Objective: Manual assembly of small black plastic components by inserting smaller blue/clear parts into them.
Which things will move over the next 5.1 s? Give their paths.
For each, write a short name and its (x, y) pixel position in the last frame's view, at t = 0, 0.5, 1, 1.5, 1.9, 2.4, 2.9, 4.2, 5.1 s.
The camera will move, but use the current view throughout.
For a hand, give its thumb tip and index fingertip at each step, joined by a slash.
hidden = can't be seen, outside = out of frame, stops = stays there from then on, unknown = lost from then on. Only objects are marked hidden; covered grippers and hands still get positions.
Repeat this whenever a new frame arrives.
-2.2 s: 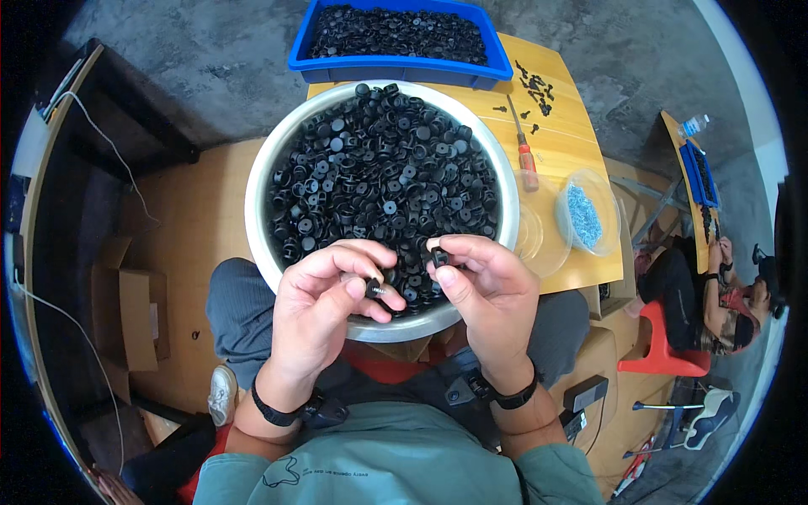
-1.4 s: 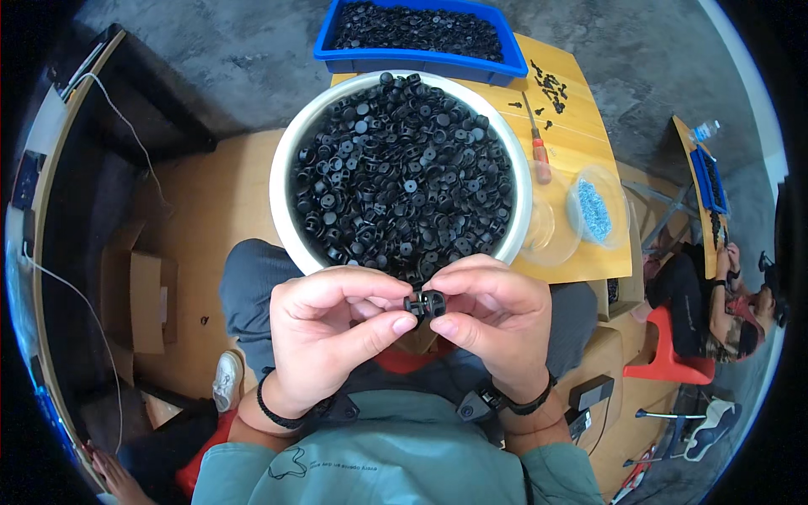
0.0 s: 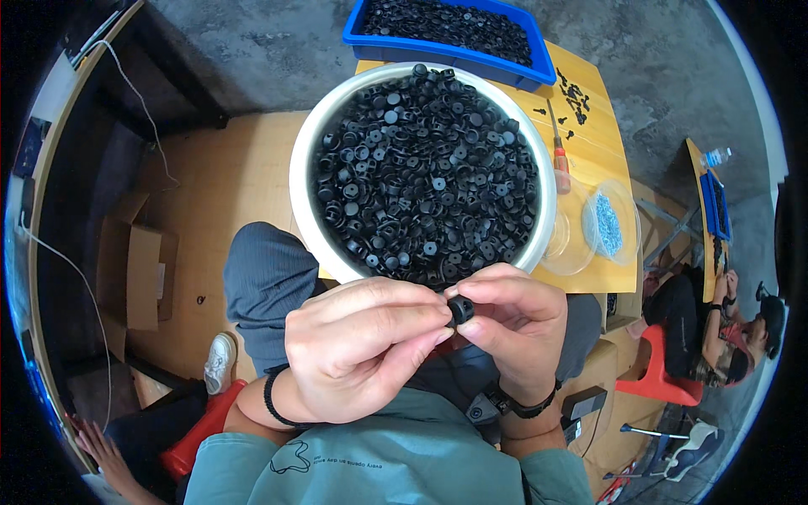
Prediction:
black plastic cord-lock housing: (461, 309) (459, 311) (452, 345) (447, 362) (456, 358) (443, 373) (448, 372) hidden hidden
left hand: (441, 334)/(439, 317) (437, 325)/(443, 316) (442, 356)/(446, 328) (440, 372)/(461, 338) (438, 372)/(439, 361) (434, 373)/(432, 369) (433, 377)/(439, 373) (394, 327)/(405, 301) (434, 276)/(440, 262)
right hand: (461, 329)/(460, 288) (461, 323)/(463, 294) (462, 343)/(459, 325) (456, 361)/(478, 331) (462, 363)/(457, 335) (452, 375)/(447, 361) (460, 368)/(453, 351) (548, 234)/(545, 233) (572, 226)/(575, 215)

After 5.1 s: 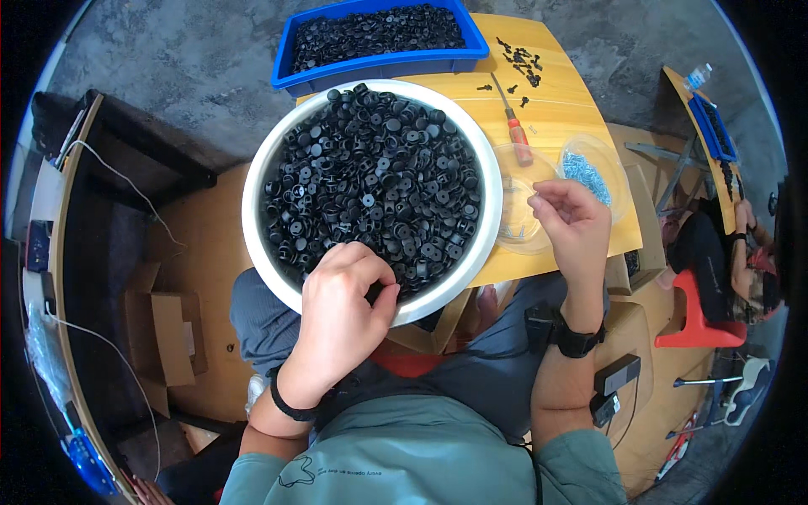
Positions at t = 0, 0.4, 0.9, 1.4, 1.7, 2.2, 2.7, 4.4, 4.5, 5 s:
small metal spring: hidden (455, 251) (383, 296) hidden hidden hidden (361, 290) hidden hidden hidden
black plastic cord-lock plunger: hidden hidden hidden (381, 291) (382, 297) (375, 302) (351, 293) hidden hidden hidden
left hand: (388, 288)/(389, 274) (383, 280)/(383, 269) (362, 328)/(373, 303) (361, 313)/(366, 291) (374, 306)/(368, 281) (372, 314)/(370, 290) (350, 309)/(343, 281) (369, 342)/(368, 326) (371, 343)/(370, 327) (380, 347)/(373, 329)
right hand: (535, 200)/(535, 187) (464, 250)/(464, 241) (399, 297)/(399, 292) (394, 284)/(399, 283) (396, 294)/(401, 287) (386, 310)/(380, 282) (428, 275)/(433, 255) (397, 343)/(376, 306) (396, 343)/(375, 308) (398, 342)/(394, 308)

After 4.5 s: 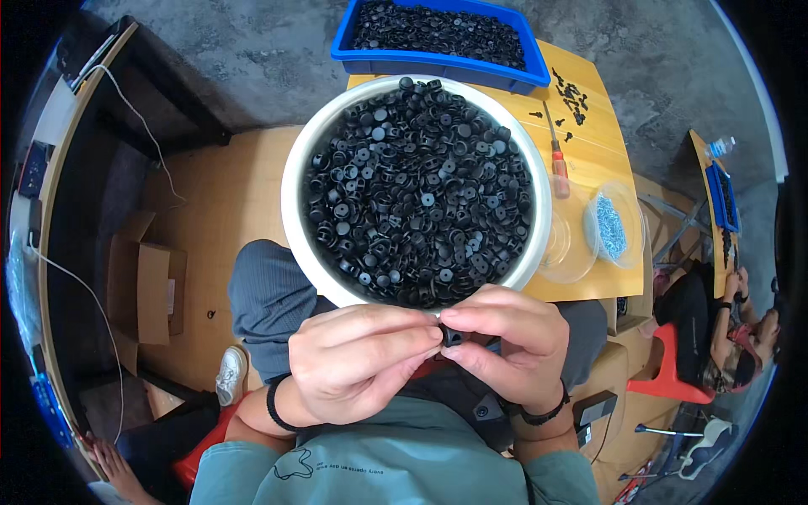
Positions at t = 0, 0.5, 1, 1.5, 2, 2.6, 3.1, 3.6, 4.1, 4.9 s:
black plastic cord-lock housing: (452, 337) (455, 334) (447, 332) (447, 349) (446, 349) (434, 382) (435, 385) (423, 391) (442, 368) (439, 380)
left hand: (426, 347)/(432, 332) (432, 352)/(434, 334) (430, 351)/(429, 329) (434, 366)/(436, 337) (437, 361)/(442, 328) (437, 397)/(430, 371) (440, 394)/(438, 363) (427, 408)/(427, 372) (421, 382)/(452, 347) (429, 393)/(434, 377)
right hand: (448, 350)/(443, 313) (448, 349)/(455, 315) (446, 347)/(456, 318) (450, 356)/(451, 337) (458, 346)/(460, 296) (565, 241)/(567, 240) (534, 247)/(538, 244) (538, 234)/(544, 231) (443, 395)/(467, 349) (439, 398)/(442, 368)

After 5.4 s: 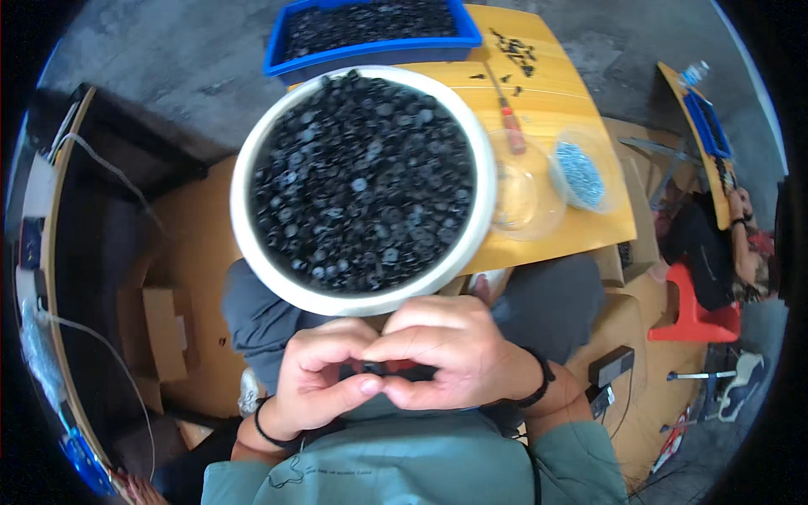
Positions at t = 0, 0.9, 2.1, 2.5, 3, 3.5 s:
small metal spring: hidden hidden hidden (514, 170) (520, 172) (492, 225)
left hand: (382, 383)/(385, 364) (386, 378)/(389, 351) (369, 241)/(372, 217) (368, 239)/(360, 216) (343, 238)/(343, 214) (397, 276)/(408, 274)
right hand: (387, 379)/(374, 354) (495, 200)/(504, 198) (517, 186)/(517, 173) (520, 186)/(518, 171) (524, 180)/(525, 168) (506, 230)/(502, 208)

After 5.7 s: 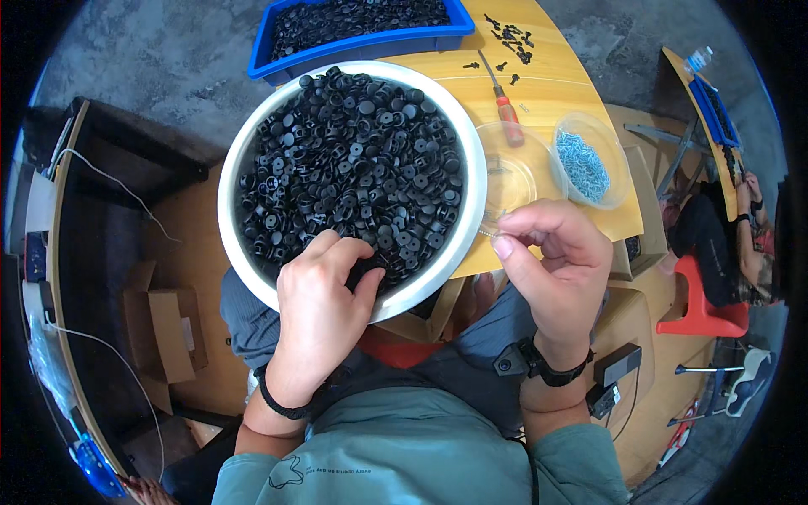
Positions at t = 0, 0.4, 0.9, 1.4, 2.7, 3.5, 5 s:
small metal spring: hidden (460, 249) (367, 289) hidden hidden hidden hidden
black plastic cord-lock plunger: hidden hidden hidden hidden (299, 256) (342, 307) hidden
left hand: (370, 271)/(365, 259) (349, 272)/(346, 267) (361, 288)/(353, 287) (357, 285)/(353, 285) (279, 261)/(306, 257) (347, 325)/(340, 288) (344, 336)/(335, 305)

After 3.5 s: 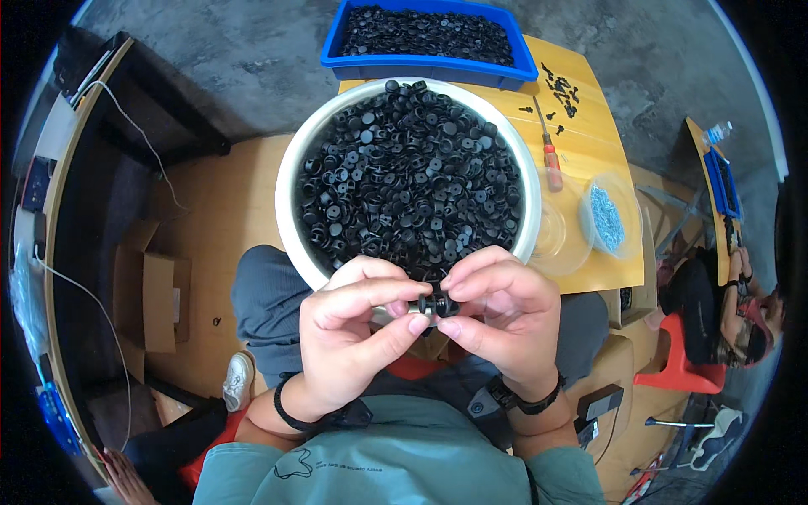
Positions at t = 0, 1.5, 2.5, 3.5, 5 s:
black plastic cord-lock housing: (444, 304) (436, 317) (431, 337) hidden hidden
left hand: (422, 324)/(426, 288) (417, 334)/(422, 303) (426, 349)/(435, 309) (377, 337)/(380, 324) (436, 268)/(447, 254)
right hand: (444, 326)/(451, 288) (440, 332)/(442, 304) (446, 342)/(453, 252) (471, 271)/(475, 266) (480, 272)/(485, 269)

